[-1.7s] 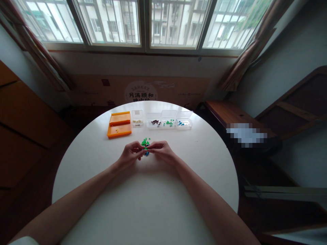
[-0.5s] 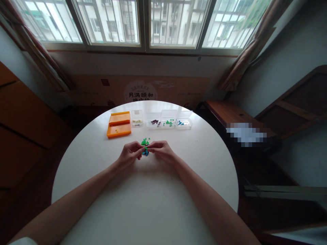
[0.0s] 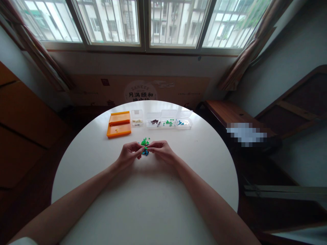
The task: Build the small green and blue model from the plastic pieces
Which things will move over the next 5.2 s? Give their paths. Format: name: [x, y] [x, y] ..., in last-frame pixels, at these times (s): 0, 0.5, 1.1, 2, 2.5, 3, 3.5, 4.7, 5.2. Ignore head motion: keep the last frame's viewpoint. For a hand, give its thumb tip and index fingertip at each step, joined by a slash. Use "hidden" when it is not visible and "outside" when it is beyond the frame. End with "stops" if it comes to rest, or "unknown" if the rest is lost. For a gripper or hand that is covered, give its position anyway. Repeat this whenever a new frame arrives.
tiny green plastic piece: hidden hidden hidden hidden hidden hidden hidden [147, 147] [155, 137]
right hand: [149, 150]/[147, 148] [148, 150]/[146, 148] [148, 150]/[146, 148] [148, 150]/[147, 148] [148, 149]/[146, 147] [148, 149]/[146, 146] [148, 150]/[146, 147] [148, 150]/[147, 148] [156, 138]/[156, 137]

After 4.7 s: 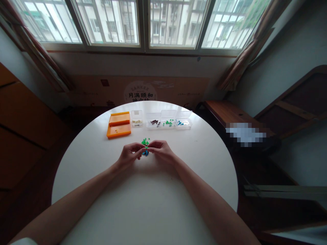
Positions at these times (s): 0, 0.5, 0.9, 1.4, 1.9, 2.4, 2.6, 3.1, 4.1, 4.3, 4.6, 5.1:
tiny green plastic piece: [147, 148] [154, 137] [167, 125] hidden hidden hidden hidden hidden hidden hidden hidden hidden
tiny green plastic piece: hidden hidden hidden hidden hidden [151, 140] [152, 141] [151, 143] [148, 149] stops
right hand: [148, 150]/[147, 148] [156, 139]/[156, 137] [167, 123]/[170, 123] [158, 135]/[158, 132] [153, 146]/[146, 140] [155, 145]/[149, 141] [155, 144]/[150, 142] [153, 144]/[151, 142] [150, 150]/[148, 148] stops

